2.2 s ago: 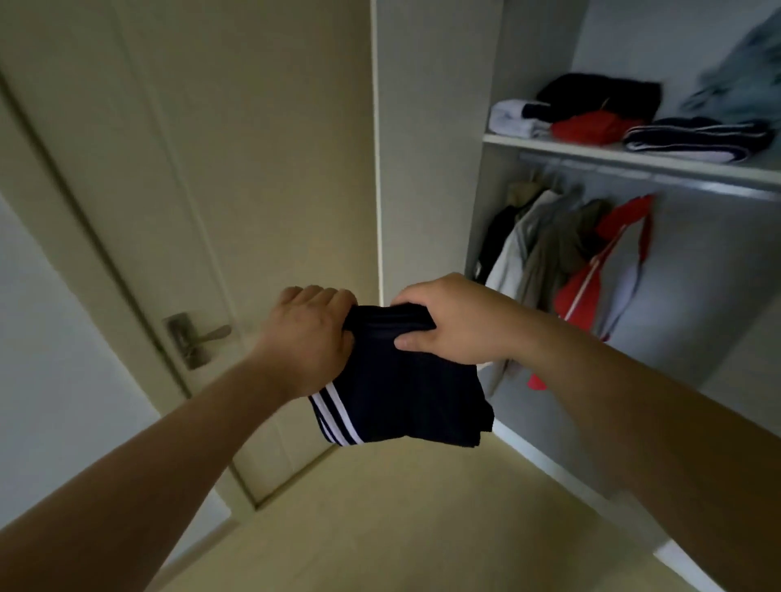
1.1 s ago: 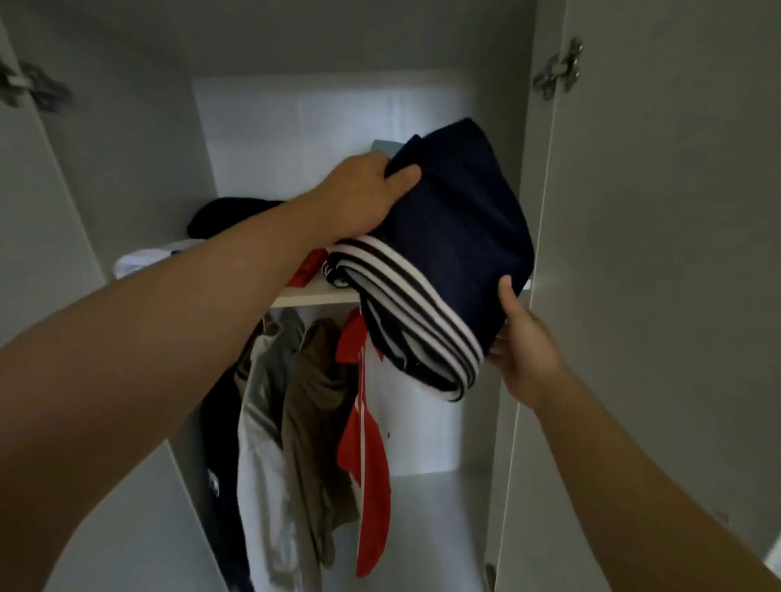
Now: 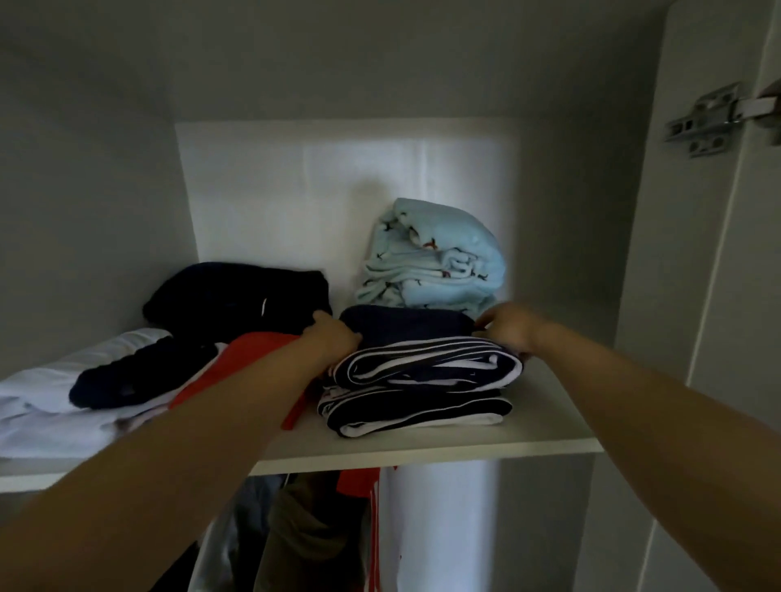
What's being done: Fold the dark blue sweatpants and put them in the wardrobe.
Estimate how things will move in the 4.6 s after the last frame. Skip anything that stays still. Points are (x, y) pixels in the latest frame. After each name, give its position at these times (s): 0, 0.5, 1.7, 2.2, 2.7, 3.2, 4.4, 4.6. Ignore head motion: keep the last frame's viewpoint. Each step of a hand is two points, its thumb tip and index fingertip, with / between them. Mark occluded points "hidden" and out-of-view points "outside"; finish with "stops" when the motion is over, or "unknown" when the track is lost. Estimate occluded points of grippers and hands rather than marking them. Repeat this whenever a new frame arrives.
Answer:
dark blue sweatpants with white stripes: (421, 347) (417, 349) (437, 340) (437, 340) (437, 340) (437, 340) (392, 339) (385, 340)
folded red garment: (244, 364) (244, 364) (269, 349) (218, 272) (190, 293) (118, 340) (107, 341) (107, 341)
left hand: (359, 328)/(325, 316) (399, 344)/(393, 348) (234, 344)/(227, 341) (154, 241)/(151, 242) (101, 294)/(132, 271) (62, 365)/(72, 336) (373, 405)/(371, 352) (359, 405)/(358, 353)
right hand: (472, 338)/(478, 339) (443, 345)/(441, 357) (318, 314)/(326, 335) (299, 253)/(258, 325) (224, 278)/(212, 278) (164, 327)/(181, 329) (401, 360)/(413, 353) (388, 357)/(402, 351)

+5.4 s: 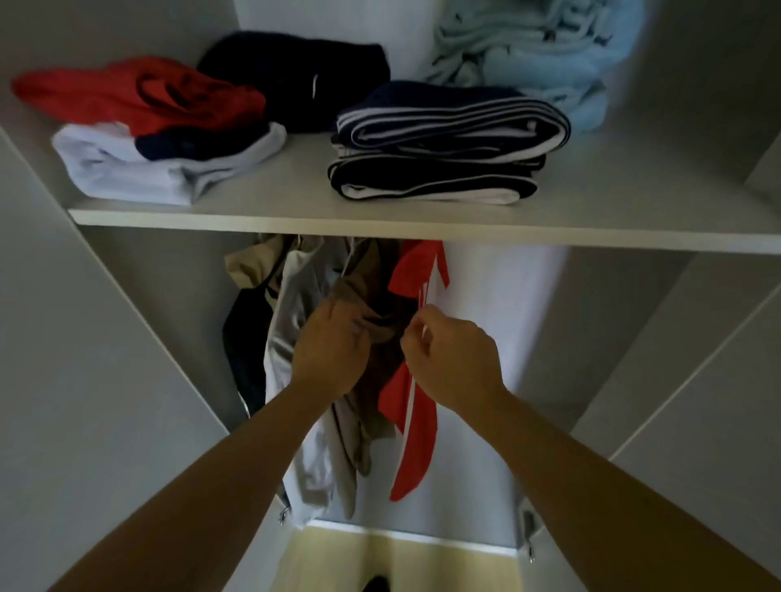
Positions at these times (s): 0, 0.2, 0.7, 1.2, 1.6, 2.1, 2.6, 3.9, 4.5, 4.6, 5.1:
red and grey jacket with white stripes: (415, 366) (413, 361) (415, 346) (495, 358) (562, 370) (579, 363) (550, 336) stops
olive brown trousers: (370, 354) (364, 345) (367, 352) (433, 367) (486, 365) (488, 361) (445, 339) (459, 344) (461, 355) (458, 357) (449, 368)
light grey lettered sweatshirt: (299, 378) (299, 378) (299, 378) (299, 378) (299, 378) (299, 378) (342, 340) (396, 358) (392, 362) (390, 363) (374, 352)
left hand: (358, 328)/(356, 324) (338, 318)/(324, 298) (360, 327)/(349, 302) (437, 318)/(431, 313) (477, 329)/(468, 315) (469, 332)/(457, 315) (352, 306)/(338, 296) (383, 328)/(373, 309) (375, 321)/(368, 313) (371, 322)/(363, 310) (334, 350)/(319, 354)
right hand: (408, 323)/(413, 334) (411, 322)/(424, 329) (431, 333)/(441, 330) (535, 332)/(541, 334) (587, 347)/(592, 341) (604, 358)/(614, 342) (469, 309)/(480, 307) (460, 323)/(466, 336) (467, 329)/(473, 339) (466, 328)/(467, 335) (408, 322)/(417, 349)

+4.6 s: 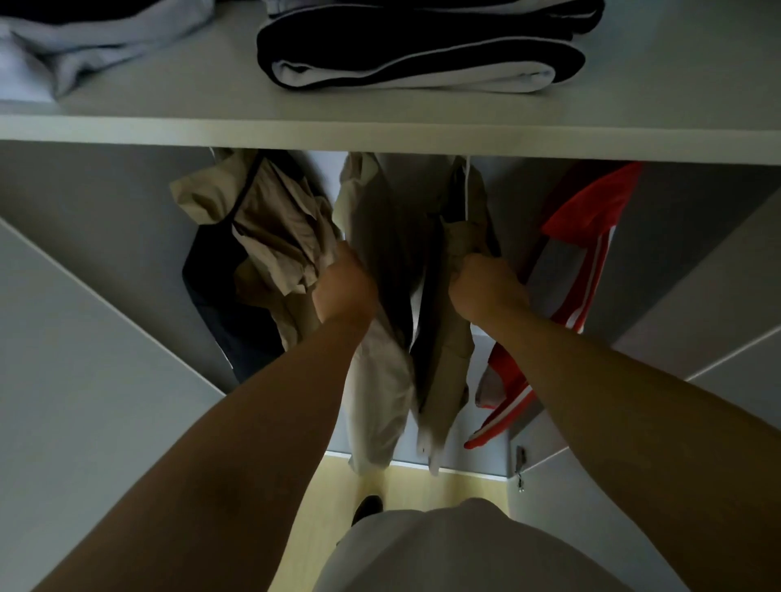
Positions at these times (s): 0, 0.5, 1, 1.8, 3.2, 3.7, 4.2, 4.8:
olive brown trousers: (454, 305) (433, 375) stops
light grey lettered sweatshirt: (376, 311) (345, 467) stops
white wardrobe door with black knob: (85, 391) (85, 391) (85, 391) outside (64, 183) (5, 202) outside outside
white wardrobe door with black knob: (738, 391) (738, 391) (738, 391) (738, 391) (738, 391) (738, 391) (738, 391) outside
left hand: (351, 265)/(341, 251) (301, 303)/(285, 306) outside outside (287, 193)/(244, 36) (273, 205)/(257, 37) outside unknown
right hand: (464, 273)/(465, 282) (391, 269)/(401, 302) (45, 442)/(94, 477) outside (345, 345)/(362, 292) (347, 354)/(370, 302) unknown

